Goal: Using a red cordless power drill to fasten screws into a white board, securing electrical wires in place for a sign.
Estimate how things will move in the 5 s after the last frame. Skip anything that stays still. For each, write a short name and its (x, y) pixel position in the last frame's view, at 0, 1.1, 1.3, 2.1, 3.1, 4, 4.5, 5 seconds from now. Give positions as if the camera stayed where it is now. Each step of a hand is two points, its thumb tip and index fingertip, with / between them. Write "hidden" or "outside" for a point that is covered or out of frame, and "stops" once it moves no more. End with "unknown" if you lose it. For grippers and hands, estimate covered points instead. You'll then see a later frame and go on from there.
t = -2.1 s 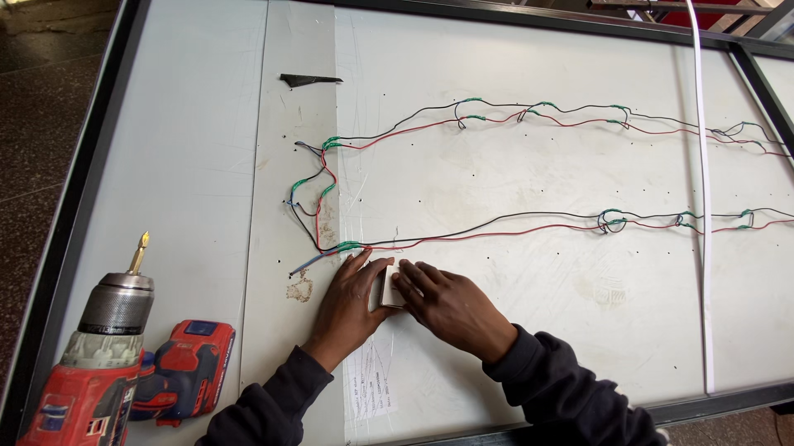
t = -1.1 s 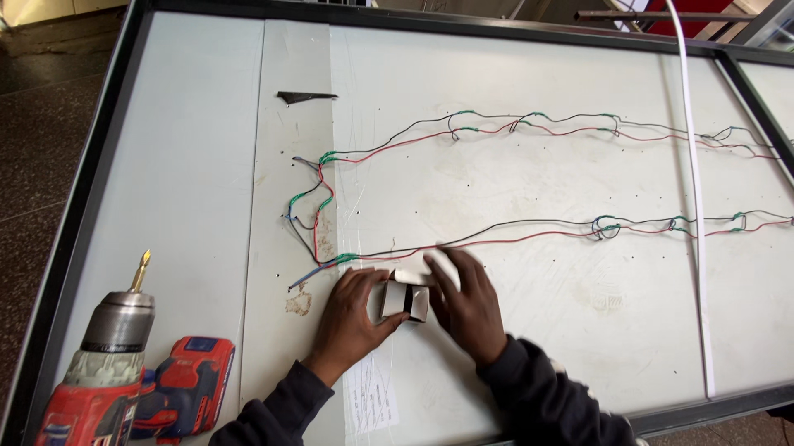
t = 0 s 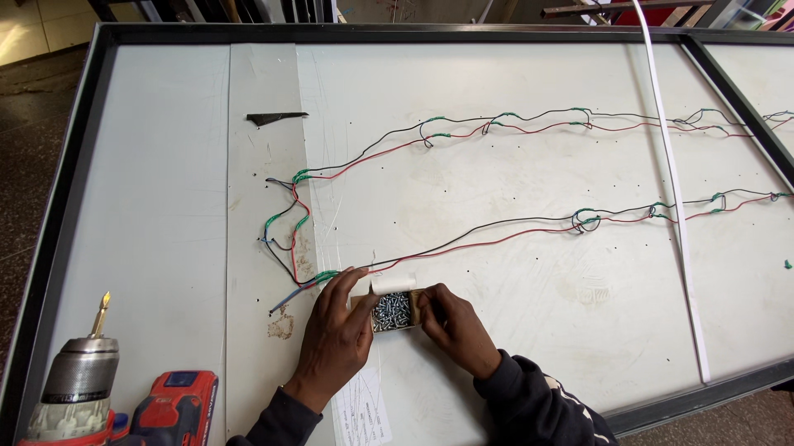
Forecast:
small cardboard screw box: (392, 308) (381, 305) (390, 302) (398, 302) stops
handful of silver screws: hidden hidden hidden hidden hidden hidden (389, 313) (364, 313)
left hand: (362, 311)/(380, 296) (367, 320)/(373, 285) (371, 319)/(374, 285) (373, 318)/(383, 284) (377, 316)/(381, 284) (364, 321)/(368, 296) (356, 294)/(392, 287) (364, 310)/(377, 281)
right hand: (425, 309)/(425, 310) (392, 317)/(382, 304) (392, 320)/(382, 311) (400, 322)/(393, 327) (398, 319)/(389, 319) (395, 317)/(393, 311) (394, 318)/(392, 308) (397, 326)/(397, 324)

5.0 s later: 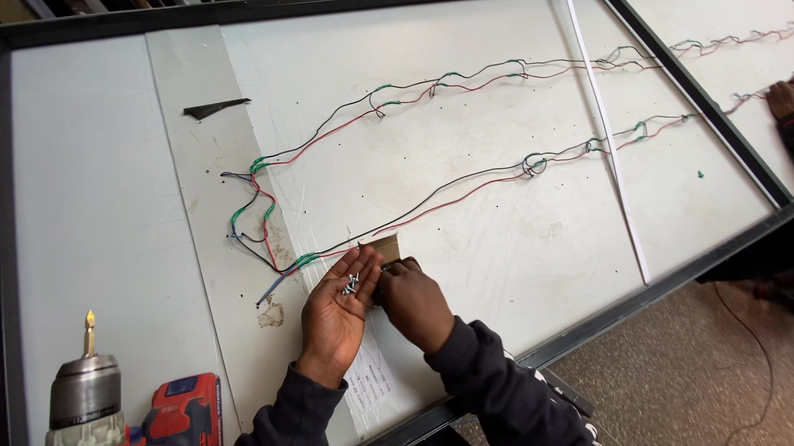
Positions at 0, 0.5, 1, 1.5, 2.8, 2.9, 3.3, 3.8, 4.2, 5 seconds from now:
handful of silver screws: (351, 285) (342, 282) (339, 284) (338, 287) (377, 303) (374, 302) (365, 306) hidden hidden hidden
single silver screw: hidden hidden hidden hidden hidden hidden hidden (381, 289) (353, 309) (188, 380)
left hand: (350, 282)/(357, 253) (314, 273)/(348, 247) (305, 273)/(344, 249) (305, 275)/(344, 253) (374, 288)/(385, 277) (370, 284)/(384, 279) (373, 288)/(390, 282) (376, 296)/(388, 287) (357, 318)/(363, 309) outside
right hand: (382, 292)/(383, 290) (391, 285)/(386, 285) (380, 288)/(380, 290) (419, 288)/(414, 285) (415, 271)/(405, 259) (420, 268)/(411, 258) (399, 280)/(404, 278) (384, 291)/(387, 290) (357, 315)/(353, 313) outside/(185, 416)

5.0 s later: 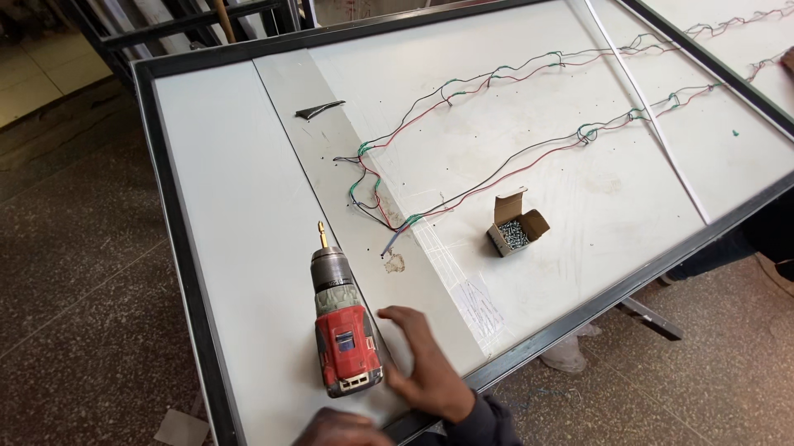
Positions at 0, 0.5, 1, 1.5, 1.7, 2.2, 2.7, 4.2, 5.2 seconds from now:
red cordless drill: (344, 332) (369, 320) (565, 238) (541, 262) (540, 266) (531, 281) (533, 282) (532, 218) (451, 234)
single silver screw: (378, 288) (295, 329) (404, 240) (437, 215) (441, 211) (460, 212) (459, 213) (420, 205) (386, 249)
left hand: outside (295, 333)/(288, 328) (398, 245)/(398, 240) (426, 216)/(433, 213) (434, 209)/(439, 206) (441, 213)/(457, 207) (440, 214)/(455, 206) (418, 210)/(412, 195) (355, 240)/(356, 232)
right hand: (384, 358)/(380, 315) (342, 327)/(339, 319) (527, 263)/(511, 246) (506, 288)/(519, 295) (507, 290)/(521, 303) (501, 305)/(505, 280) (504, 308)/(506, 286) (510, 256)/(488, 244) (459, 266)/(456, 271)

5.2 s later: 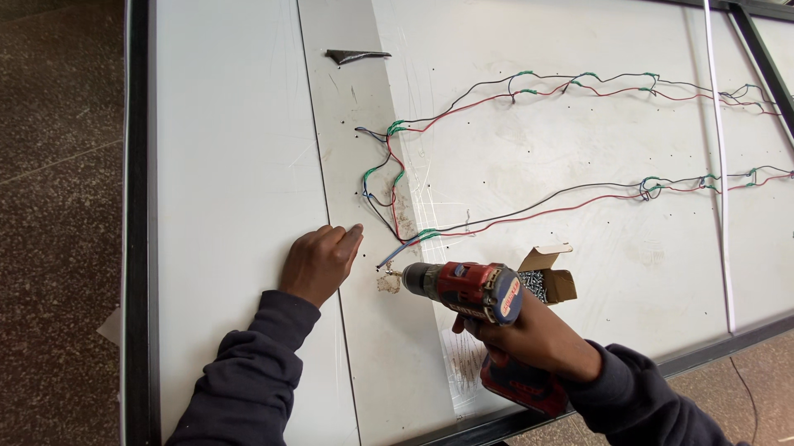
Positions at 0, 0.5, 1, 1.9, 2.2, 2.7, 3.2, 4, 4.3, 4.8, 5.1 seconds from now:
red cordless drill: (473, 289) (452, 280) (440, 276) (405, 257) stops
single silver screw: (388, 271) (373, 268) (372, 268) hidden hidden hidden hidden hidden hidden hidden hidden
right hand: (469, 326)/(462, 328) (447, 318)/(449, 322) (449, 319)/(465, 334) (425, 293)/(443, 300) (430, 282)/(443, 288) (432, 287)/(440, 290) (432, 288)/(440, 290) (432, 284)/(439, 284) stops

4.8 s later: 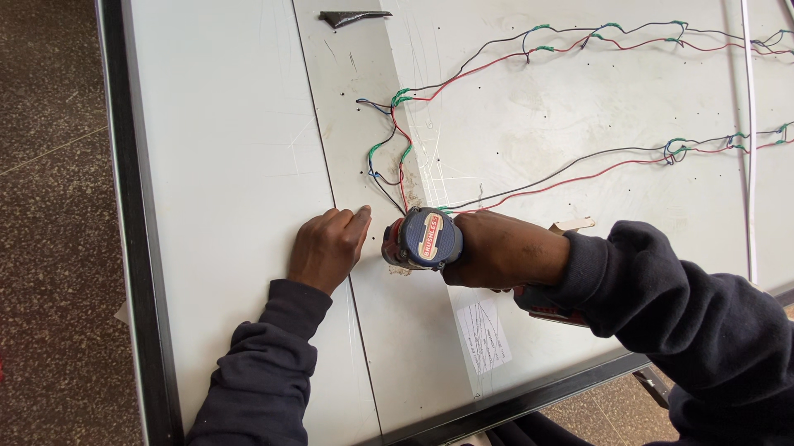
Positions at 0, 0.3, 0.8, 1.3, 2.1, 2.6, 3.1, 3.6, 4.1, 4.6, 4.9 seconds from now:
red cordless drill: (422, 239) (421, 240) (423, 240) (422, 240) (416, 254) (418, 261) (423, 282) (489, 223) (556, 318) (511, 329) (517, 327)
handful of silver screws: hidden hidden hidden hidden hidden hidden (317, 215) (340, 245) (383, 303) hidden hidden
single silver screw: hidden hidden hidden hidden hidden hidden hidden hidden (393, 274) (413, 280) (413, 280)
left hand: (366, 222)/(366, 212) (366, 222)/(365, 213) (367, 221)/(365, 214) (365, 222)/(365, 213) (364, 222)/(365, 213) (365, 222)/(366, 213) (326, 216)/(339, 198) (341, 230)/(344, 225) (389, 270)/(394, 275) (405, 271)/(407, 279) (404, 271)/(409, 277)
right hand: (448, 265)/(452, 259) (448, 268)/(454, 260) (445, 263)/(449, 259) (445, 261)/(450, 257) (447, 272)/(443, 259) (450, 262)/(448, 255) (465, 283)/(455, 271) (544, 265)/(542, 256) (526, 365)/(511, 346) (506, 377)/(503, 334) (514, 375)/(507, 338)

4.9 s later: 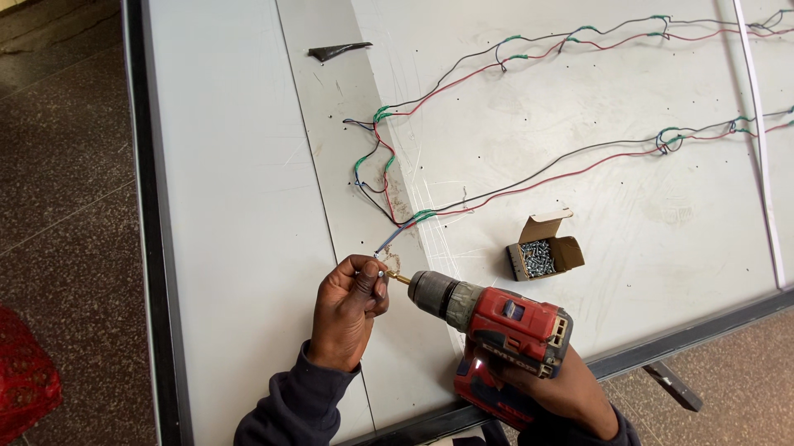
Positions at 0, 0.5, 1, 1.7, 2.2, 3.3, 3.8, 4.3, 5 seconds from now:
red cordless drill: (505, 322) (509, 320) (503, 318) (499, 301) (507, 282) (414, 225) (405, 223) (379, 219) (370, 215)
single silver screw: (385, 274) (386, 275) (385, 276) (385, 267) (384, 249) (349, 243) (346, 243) hidden hidden
left hand: (374, 265)/(382, 271) (378, 264)/(386, 270) (381, 266)/(387, 275) (374, 258)/(386, 261) (307, 239)/(316, 262) (331, 226)/(320, 243) stops
right hand: (502, 370)/(497, 334) (505, 368)/(502, 339) (507, 369)/(501, 322) (487, 346)/(477, 326) (485, 321)/(475, 309) (430, 270)/(434, 277) (423, 267)/(429, 275) (403, 258)/(418, 268) (398, 251)/(417, 255)

